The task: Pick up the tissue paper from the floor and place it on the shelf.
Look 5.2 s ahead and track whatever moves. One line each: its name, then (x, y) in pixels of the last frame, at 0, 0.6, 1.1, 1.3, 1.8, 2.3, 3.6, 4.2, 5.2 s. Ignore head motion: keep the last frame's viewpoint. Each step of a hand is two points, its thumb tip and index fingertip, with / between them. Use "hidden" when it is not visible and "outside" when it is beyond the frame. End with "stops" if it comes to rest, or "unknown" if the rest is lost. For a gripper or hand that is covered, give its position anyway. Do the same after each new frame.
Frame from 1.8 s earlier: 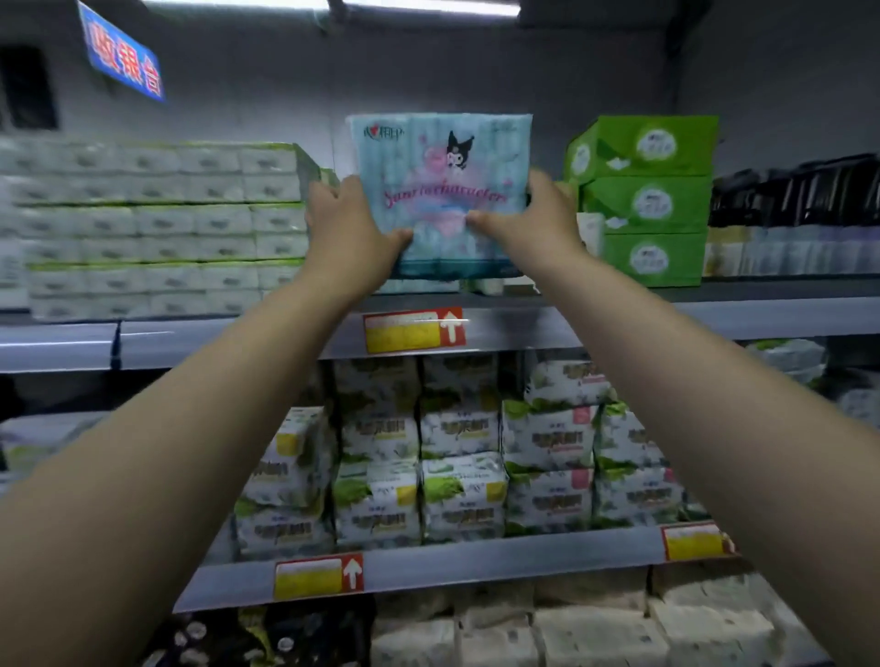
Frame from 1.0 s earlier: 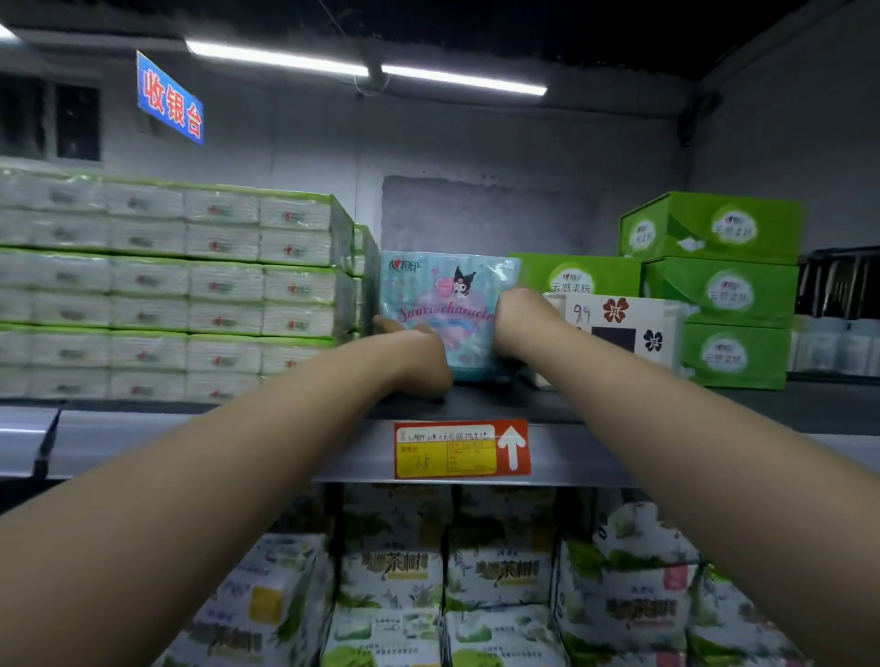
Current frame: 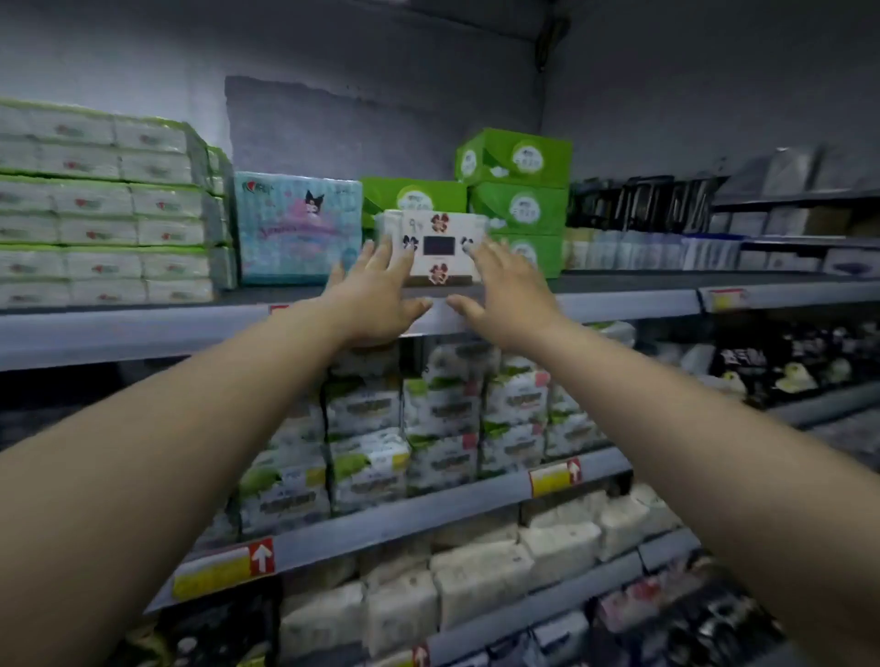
blue and pink cartoon tissue multipack: hidden hidden outside outside outside outside outside outside (708, 427)
left hand: (430, 296)/(407, 238) outside/(862, 547) outside outside outside outside outside outside (616, 436)/(550, 341)
right hand: (446, 294)/(467, 241) outside outside outside outside unknown

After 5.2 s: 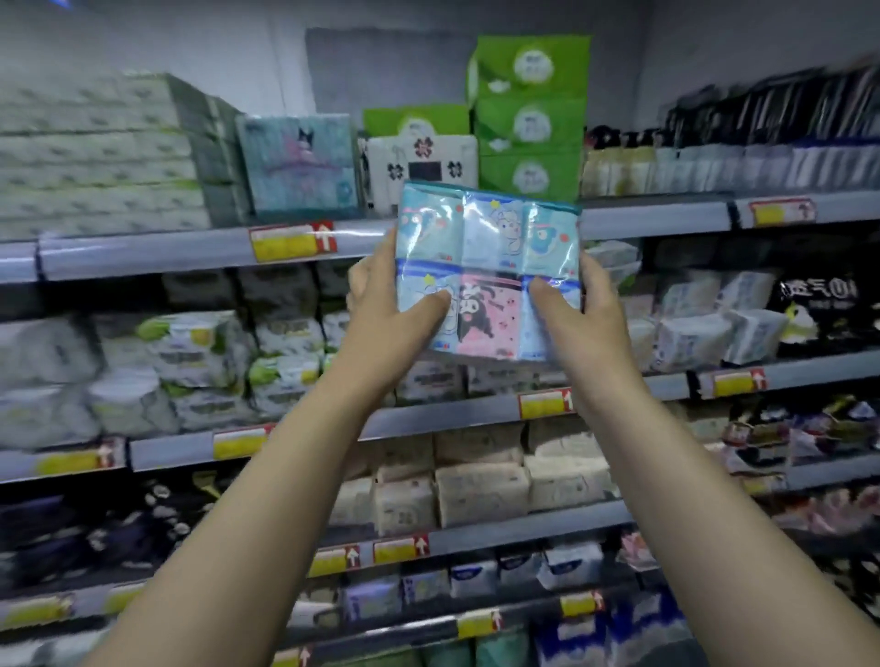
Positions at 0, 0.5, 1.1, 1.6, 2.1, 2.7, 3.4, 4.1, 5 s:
blue and pink cartoon tissue multipack: (488, 272) (297, 127) (274, 150) (262, 143) (251, 138) stops
left hand: (444, 293)/(411, 217) (277, 157)/(235, 92) (261, 186)/(258, 170) (270, 184)/(258, 179) (392, 287)/(375, 232) (675, 522)/(664, 442) outside outside outside
right hand: (527, 272)/(539, 243) (348, 142)/(377, 99) (322, 186)/(359, 140) (310, 165)/(341, 139) (424, 289)/(443, 228) (727, 530)/(762, 462) outside unknown

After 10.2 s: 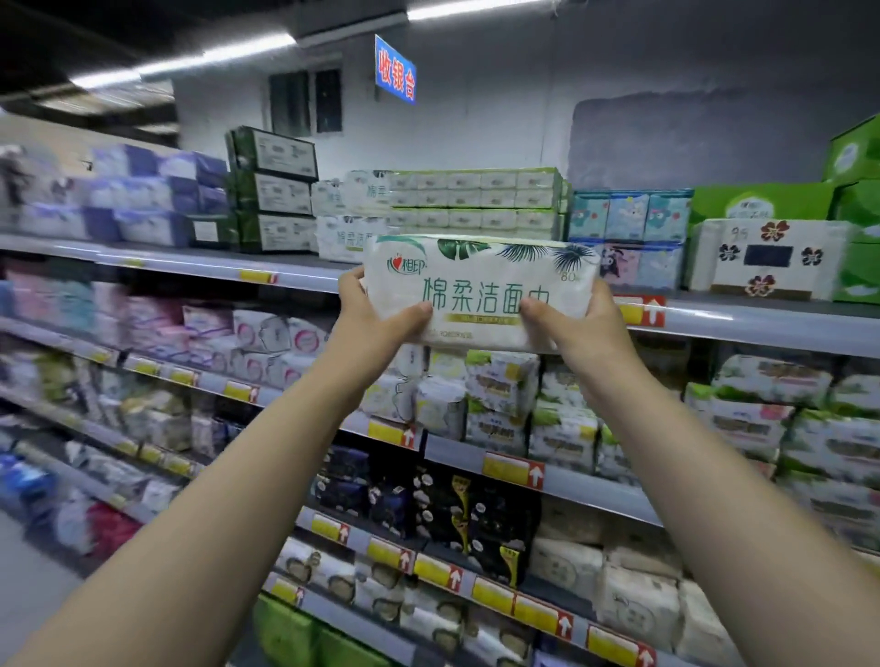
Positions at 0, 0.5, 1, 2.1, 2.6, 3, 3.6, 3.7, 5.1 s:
white face towel pack with dark leaf print: (480, 292) (292, 242) (309, 232) (336, 239) stops
left hand: (423, 300)/(378, 270) (245, 244)/(221, 222) (264, 240)/(263, 223) (286, 275)/(279, 240) (174, 405)/(156, 360) outside outside outside outside
right hand: (520, 295)/(550, 270) (316, 245)/(358, 230) (329, 237)/(362, 226) (308, 270)/(327, 233) (204, 394)/(215, 344) (40, 566)/(51, 503) outside outside outside

